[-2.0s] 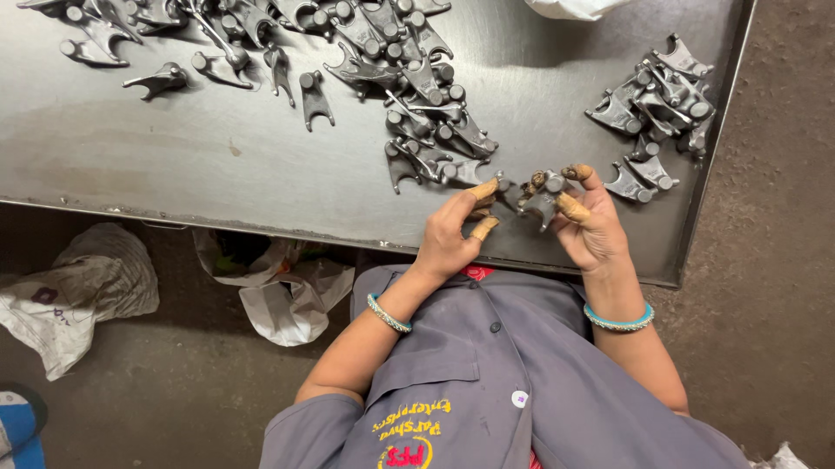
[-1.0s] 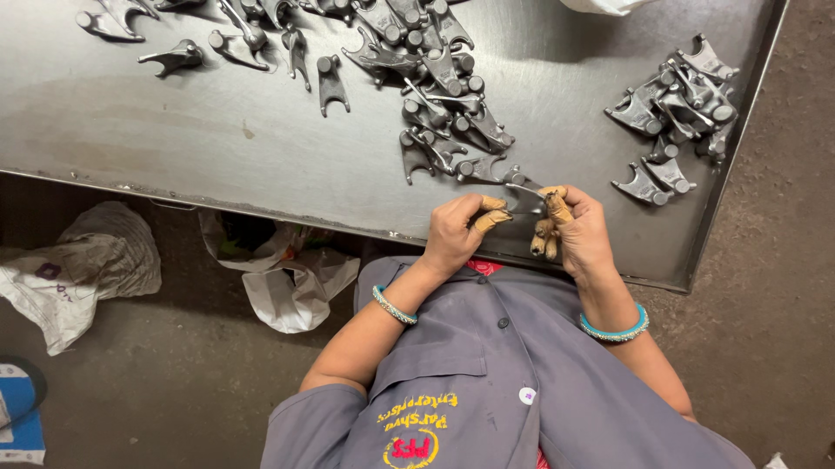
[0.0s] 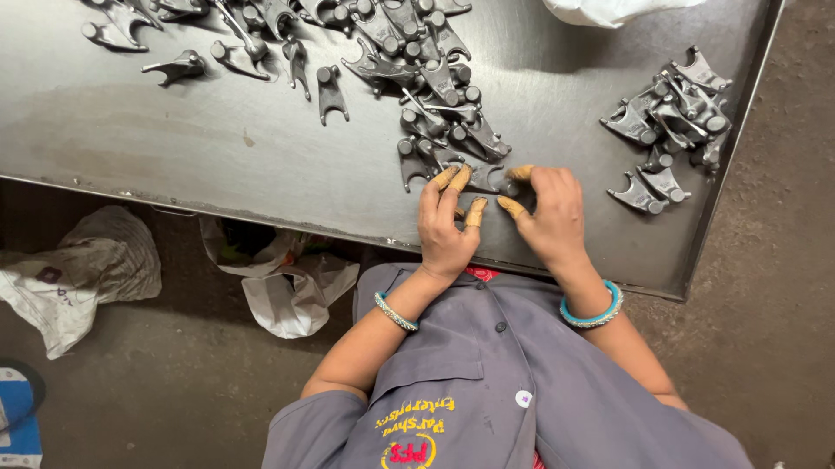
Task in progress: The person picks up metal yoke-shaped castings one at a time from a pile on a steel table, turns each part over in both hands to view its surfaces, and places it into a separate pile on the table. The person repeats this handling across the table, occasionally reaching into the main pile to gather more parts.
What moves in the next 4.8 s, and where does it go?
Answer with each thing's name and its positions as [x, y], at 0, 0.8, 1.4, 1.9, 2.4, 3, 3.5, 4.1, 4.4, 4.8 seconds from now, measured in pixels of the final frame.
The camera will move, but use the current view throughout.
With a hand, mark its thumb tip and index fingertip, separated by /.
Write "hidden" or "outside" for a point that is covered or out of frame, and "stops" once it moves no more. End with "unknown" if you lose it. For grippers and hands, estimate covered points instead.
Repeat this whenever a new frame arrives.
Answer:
metal yoke casting: [494, 180] [646, 176] hidden hidden hidden hidden hidden hidden hidden hidden
metal yoke casting: [459, 167] [507, 185] [492, 185] [539, 195] [534, 203] [527, 203] [645, 83] hidden hidden hidden
metal yoke casting: [412, 164] [412, 164] [411, 166] [427, 183] [502, 180] [503, 179] [503, 179] [530, 173] [544, 194] [538, 184]
metal yoke casting: hidden hidden hidden hidden hidden [502, 203] [486, 198] [498, 182] stops
metal yoke casting: [440, 155] [440, 155] [440, 155] [461, 160] [516, 155] stops
left hand: [479, 202]/[465, 172] [489, 217]/[486, 193] [433, 180]/[412, 146] [451, 199]/[434, 162] [488, 214]/[482, 188] [489, 210]/[493, 198] [483, 208]/[482, 194] stops
right hand: [503, 202]/[516, 176] [627, 182]/[642, 169] [504, 201]/[492, 183] [559, 206]/[575, 174] [558, 211]/[567, 176] [541, 212]/[530, 204] [581, 165]/[586, 139] [534, 193]/[558, 153] [573, 196]/[561, 179] [575, 189]/[550, 181]

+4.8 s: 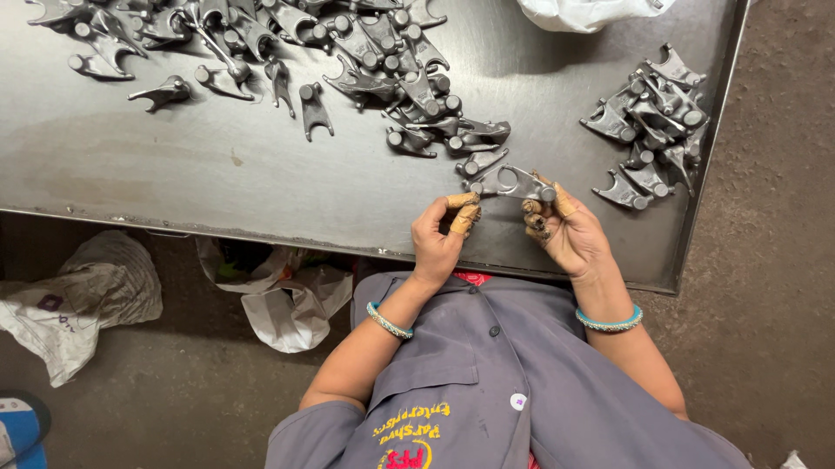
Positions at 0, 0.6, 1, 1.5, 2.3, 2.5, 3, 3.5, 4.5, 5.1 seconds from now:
metal yoke casting: [488, 185] [488, 185] [488, 185] [488, 185] [494, 210] [510, 220] [527, 205] [522, 210] [601, 81] hidden
metal yoke casting: [480, 163] [480, 163] [480, 163] [480, 163] [480, 163] [480, 163] [480, 163] [480, 163] [480, 163] [514, 205]
metal yoke casting: hidden hidden hidden hidden hidden hidden [447, 189] [462, 196] stops
left hand: [471, 211]/[470, 199] [469, 213]/[469, 201] [474, 214]/[469, 204] [479, 211]/[474, 203] [420, 156]/[398, 108] [428, 166]/[416, 123] [455, 205]/[456, 161] [500, 229]/[491, 202] [483, 222]/[473, 211] [473, 218]/[464, 207]
right hand: [562, 189]/[538, 182] [562, 180]/[535, 183] [660, 23]/outside outside [496, 224]/[494, 201] [508, 238]/[519, 206] [538, 200]/[541, 181] [548, 195]/[539, 172] [569, 149]/[568, 139] [506, 218]/[528, 210]

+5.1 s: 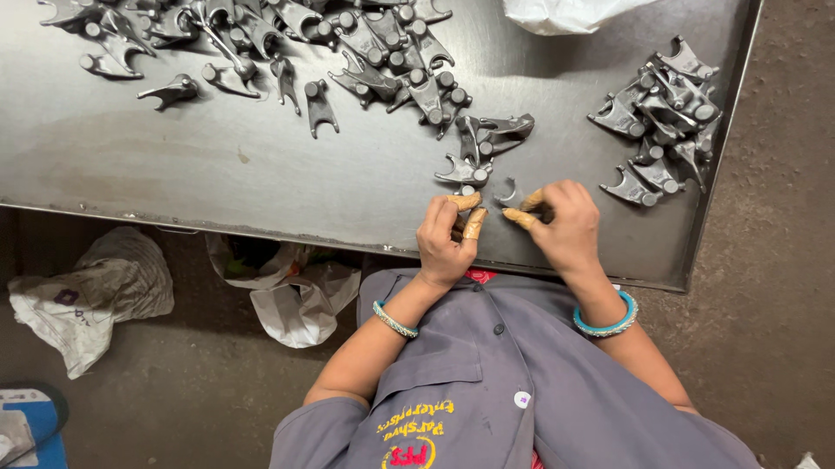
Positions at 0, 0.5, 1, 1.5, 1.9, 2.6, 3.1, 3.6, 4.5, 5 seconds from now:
metal yoke casting: [519, 202] [539, 199] hidden hidden hidden hidden hidden hidden hidden hidden
metal yoke casting: [509, 128] [509, 128] [509, 128] [510, 182] [554, 174] hidden hidden hidden hidden hidden
metal yoke casting: [498, 146] [498, 146] [498, 146] [498, 146] [498, 146] [498, 146] [507, 176] [549, 189] hidden hidden
metal yoke casting: [463, 173] [463, 173] [466, 172] [467, 171] [468, 170] [469, 171] [477, 171] [477, 171] [484, 172] [513, 199]
metal yoke casting: [466, 193] [465, 194] [469, 193] [469, 195] [470, 195] [470, 194] [468, 196] [480, 188] [468, 195] [486, 188]
left hand: [478, 215]/[469, 204] [479, 213]/[470, 194] [483, 206]/[466, 174] [482, 207]/[469, 180] [482, 207]/[468, 183] [480, 208]/[462, 181] [476, 206]/[463, 180] [479, 207]/[470, 184] [456, 209]/[447, 184] [477, 198]/[469, 163]
right hand: [512, 215]/[534, 207] [565, 193]/[558, 189] [548, 110]/[554, 85] [520, 196]/[548, 172] [583, 177]/[574, 177] [556, 135]/[571, 94] [516, 191]/[524, 164] [564, 187]/[557, 158] [490, 187]/[505, 155] [529, 208]/[538, 188]

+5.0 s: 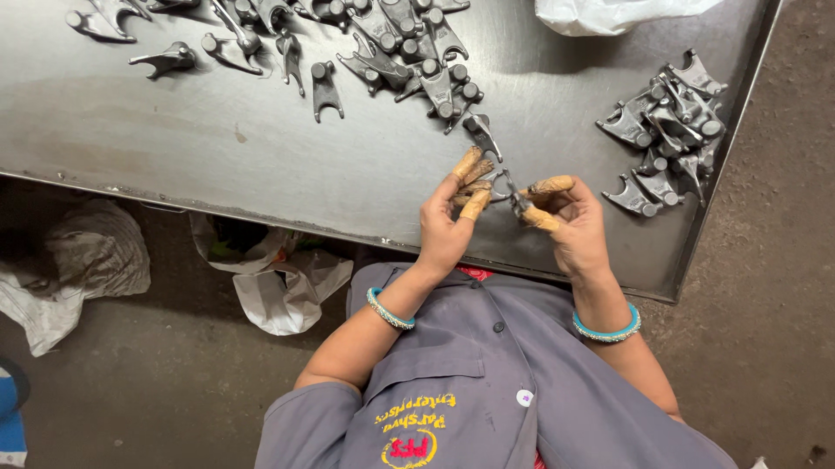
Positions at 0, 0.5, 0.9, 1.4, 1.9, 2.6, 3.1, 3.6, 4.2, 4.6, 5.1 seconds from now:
metal yoke casting: [517, 199] [520, 203] [678, 185] hidden hidden hidden hidden hidden hidden hidden hidden
metal yoke casting: [489, 186] [486, 190] [481, 192] [476, 194] [530, 197] [533, 209] [532, 213] [533, 210] [521, 213] [517, 220] hidden
metal yoke casting: [483, 135] [483, 135] [483, 135] [483, 135] [506, 160] [539, 193] stops
metal yoke casting: hidden hidden hidden hidden [420, 124] [455, 151] stops
metal yoke casting: hidden hidden hidden hidden [471, 154] [490, 178] stops
metal yoke casting: hidden hidden hidden hidden [482, 134] [510, 159] stops
left hand: [479, 196]/[473, 159] [493, 200]/[491, 171] [459, 155]/[449, 62] [444, 143]/[456, 71] [471, 187]/[475, 116] [508, 226]/[505, 207] [502, 222]/[505, 214] [499, 220]/[501, 211] [495, 208]/[497, 197] [493, 210]/[493, 201] [494, 217]/[485, 180]
right hand: [531, 210]/[541, 191] [543, 210]/[541, 200] [650, 175]/[673, 170] [492, 216]/[490, 191] [547, 199]/[557, 172] [556, 203]/[554, 177] [587, 199]/[555, 198] [596, 198]/[553, 199] [535, 236]/[544, 212] [536, 238]/[543, 221] [547, 193]/[571, 160]

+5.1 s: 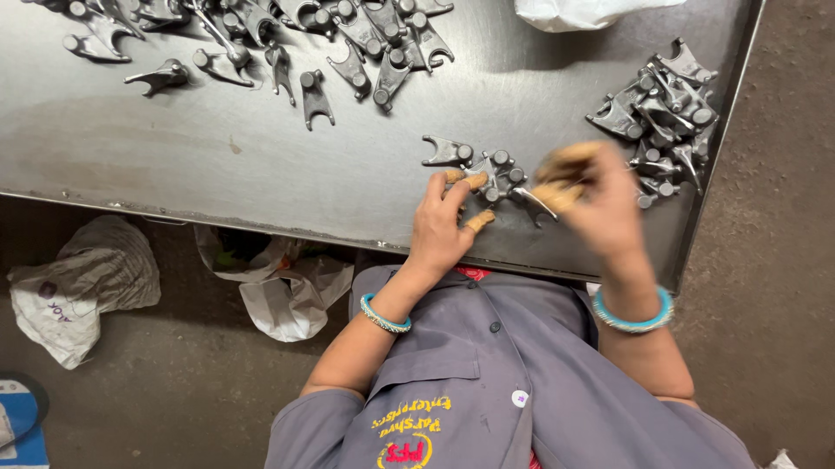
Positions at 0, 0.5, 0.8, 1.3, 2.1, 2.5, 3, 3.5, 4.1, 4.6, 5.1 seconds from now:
metal yoke casting: [532, 202] [548, 190] [546, 212] [528, 209] [515, 207] [513, 213] hidden hidden hidden hidden hidden
metal yoke casting: [484, 179] [485, 180] [483, 176] [473, 180] [473, 180] [473, 180] [473, 180] [473, 180] [473, 180] [473, 180] [478, 195]
metal yoke casting: [511, 179] [511, 179] [511, 179] [511, 179] [511, 179] [511, 179] [511, 179] [520, 209] [533, 200] [647, 162] [663, 147]
left hand: [489, 216]/[477, 179] [479, 204]/[488, 164] [496, 210]/[494, 165] [509, 223]/[505, 204] [493, 203]/[496, 203] [487, 202]/[491, 202] [476, 195]/[464, 166] [467, 196]/[449, 145] [464, 198]/[451, 148] [465, 205]/[452, 149] [455, 203]/[443, 158]
right hand: [538, 189]/[560, 156] [548, 201]/[564, 174] [576, 204]/[564, 178] [561, 205]/[558, 176] [550, 205]/[537, 197] [542, 219]/[533, 208] [573, 164]/[591, 130] [523, 223]/[535, 197] [532, 215]/[553, 189] [627, 182]/[657, 166] [483, 212]/[493, 193]

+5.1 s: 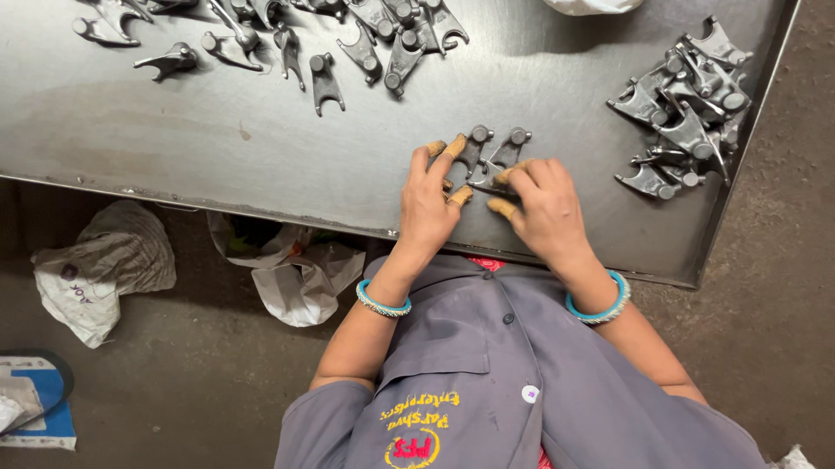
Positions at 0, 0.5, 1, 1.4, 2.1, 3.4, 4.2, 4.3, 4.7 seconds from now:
metal yoke casting: [493, 186] [532, 183] [533, 198] [526, 201] hidden hidden hidden hidden hidden
bunch of metal yoke castings: hidden hidden hidden hidden [172, 13] outside [354, 121] [396, 123] [458, 158]
left hand: [467, 192]/[456, 145] [500, 195]/[496, 155] [508, 197]/[510, 173] [504, 201]/[504, 189] [501, 192]/[488, 165] outside [349, 79]/[315, 45] [394, 101]/[366, 67] [350, 24]/outside
right hand: [496, 201]/[507, 182] [564, 184]/[562, 182] [565, 178]/[546, 172] [563, 179]/[538, 186] [643, 83]/[628, 61] [563, 189]/[570, 158] [532, 210]/[546, 148] [533, 209]/[547, 145] [535, 206]/[552, 142]

